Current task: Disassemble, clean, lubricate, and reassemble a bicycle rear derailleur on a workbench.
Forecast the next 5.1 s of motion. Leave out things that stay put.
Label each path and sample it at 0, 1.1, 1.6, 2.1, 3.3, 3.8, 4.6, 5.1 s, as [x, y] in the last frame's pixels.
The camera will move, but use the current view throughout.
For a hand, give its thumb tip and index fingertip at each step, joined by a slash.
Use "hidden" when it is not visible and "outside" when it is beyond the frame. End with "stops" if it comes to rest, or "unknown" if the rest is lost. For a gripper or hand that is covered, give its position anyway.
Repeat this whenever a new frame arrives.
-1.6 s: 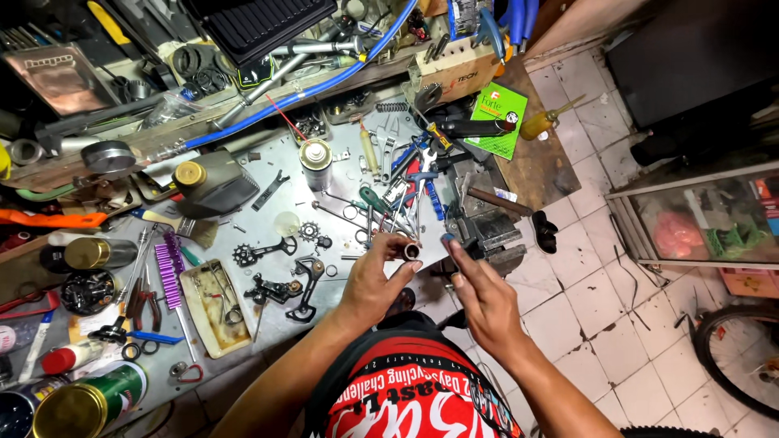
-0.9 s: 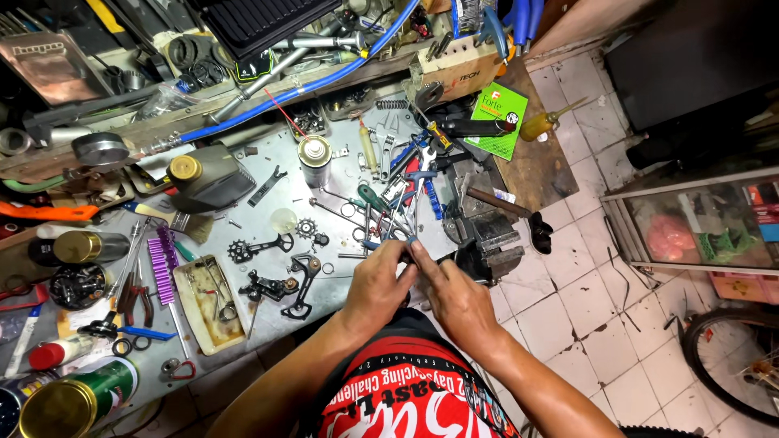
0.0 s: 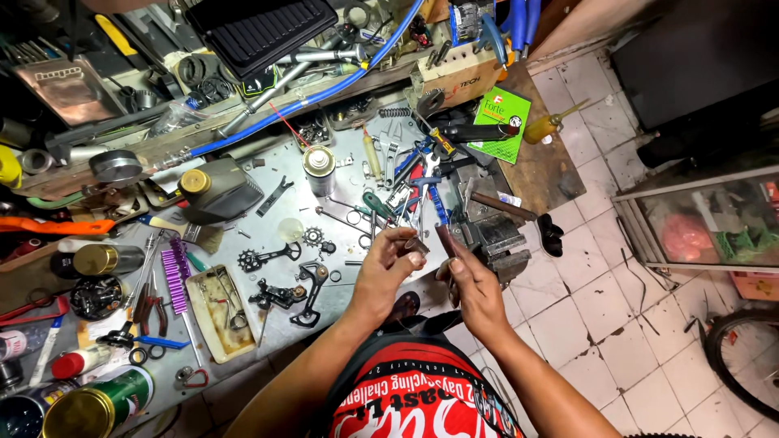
small metal bushing: [416, 246] [425, 259] [424, 268] [428, 268] [406, 265] [379, 260] [355, 276] [411, 287]
reddish sandpaper strip: [448, 243] [433, 252] [424, 239] [423, 240] [419, 258] [396, 282] [368, 280] [483, 205]
left hand: [419, 256]/[412, 232] [428, 270]/[423, 247] [432, 277]/[426, 261] [436, 280]/[430, 262] [421, 272]/[412, 264] [388, 268]/[380, 251] [358, 285]/[350, 269] [419, 295]/[415, 279]
right hand: [456, 259]/[445, 236] [427, 279]/[427, 237] [436, 285]/[426, 237] [436, 282]/[426, 240] [439, 297]/[423, 263] [415, 322]/[398, 288] [390, 305]/[375, 278] [489, 226]/[491, 207]

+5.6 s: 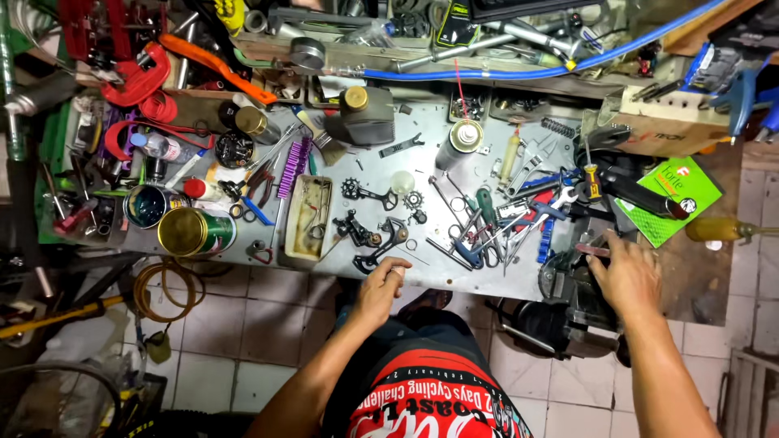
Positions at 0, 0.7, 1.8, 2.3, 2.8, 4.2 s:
small metal bushing: [396, 273] [312, 243] hidden [307, 231] [311, 234] [315, 237]
spray can with red straw: [459, 145] [461, 147] [336, 261] [337, 262] [329, 261] [326, 259]
left hand: [397, 273]/[410, 269] [310, 241]/[316, 240] [313, 228]/[312, 218] [305, 214]/[308, 223] [314, 214]/[314, 221] [307, 217]/[313, 221]
right hand: [591, 260]/[609, 234] [456, 152]/[487, 125] [311, 270]/[312, 236] [313, 264]/[314, 229] [305, 267]/[304, 233] [303, 262]/[302, 230]

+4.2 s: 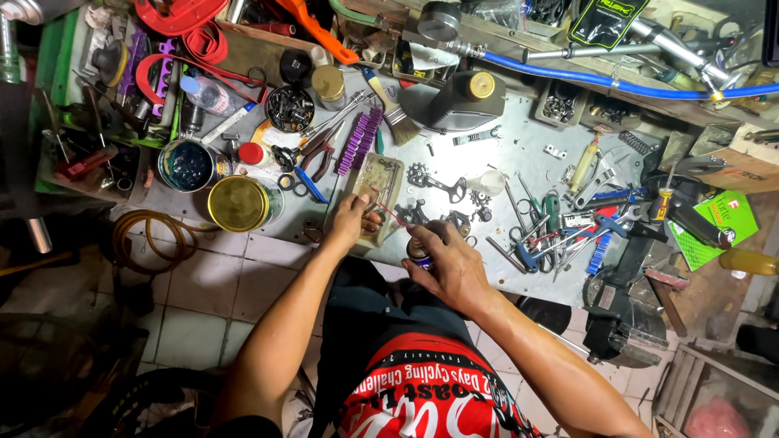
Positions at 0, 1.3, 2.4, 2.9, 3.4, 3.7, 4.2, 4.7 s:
small metal bushing: [371, 218] [373, 189] [465, 164] [492, 161] [513, 159] stops
spray can with red straw: [432, 262] [532, 311] [567, 326] [578, 355] [596, 352] [581, 337] [555, 326] [536, 317]
left hand: [365, 195]/[366, 198] [370, 183]/[364, 178] [469, 169]/[468, 158] [499, 153]/[510, 146] [536, 178]/[534, 170] [436, 246]/[435, 235] [432, 228]/[428, 230] [422, 237]/[416, 220]
right hand: [407, 262]/[412, 228] [515, 295]/[543, 262] [564, 313]/[600, 285] [581, 342]/[614, 322] [602, 342]/[644, 319] [575, 327]/[603, 301] [543, 313]/[573, 280] [517, 296]/[541, 260]

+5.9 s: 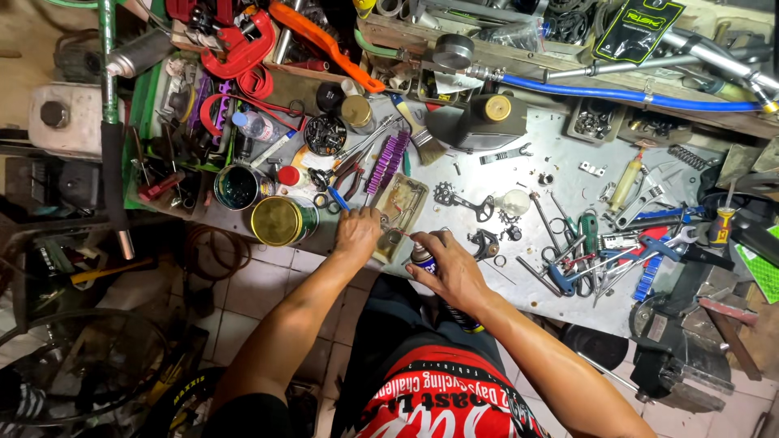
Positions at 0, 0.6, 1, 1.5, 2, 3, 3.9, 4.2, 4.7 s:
spray can with red straw: [441, 280] [438, 279] [442, 280] [455, 289] [445, 283] [615, 183] stops
black derailleur body: [377, 221] [379, 222] [382, 226] [382, 230] [385, 229] [370, 245] [380, 239] [381, 244] [383, 248]
left hand: [377, 229]/[373, 218] [381, 231]/[374, 218] [383, 234]/[373, 222] [388, 238]/[372, 230] [389, 237]/[375, 224] [369, 221]/[365, 221] [386, 211]/[391, 222] [380, 212]/[384, 224] [377, 216]/[379, 228]
right hand: [409, 270]/[416, 237] [408, 269]/[414, 235] [412, 269]/[419, 235] [427, 277]/[436, 244] [417, 273]/[422, 240] [616, 189]/[653, 164] [533, 238]/[536, 227] [410, 244]/[410, 242] [396, 244]/[395, 236]

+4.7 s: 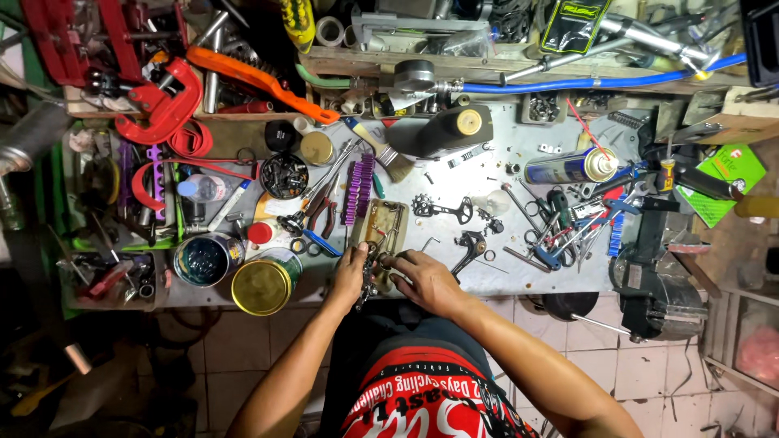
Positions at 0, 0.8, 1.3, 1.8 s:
black derailleur body: [369, 274] [378, 268] [386, 264] [436, 286]
left hand: [354, 243]/[358, 253] [368, 240]/[381, 245] [374, 242]/[389, 245] [432, 260]/[444, 266]
right hand: [391, 275]/[388, 267] [506, 295]/[520, 307] [629, 288]/[625, 285] [726, 244]/[727, 241]

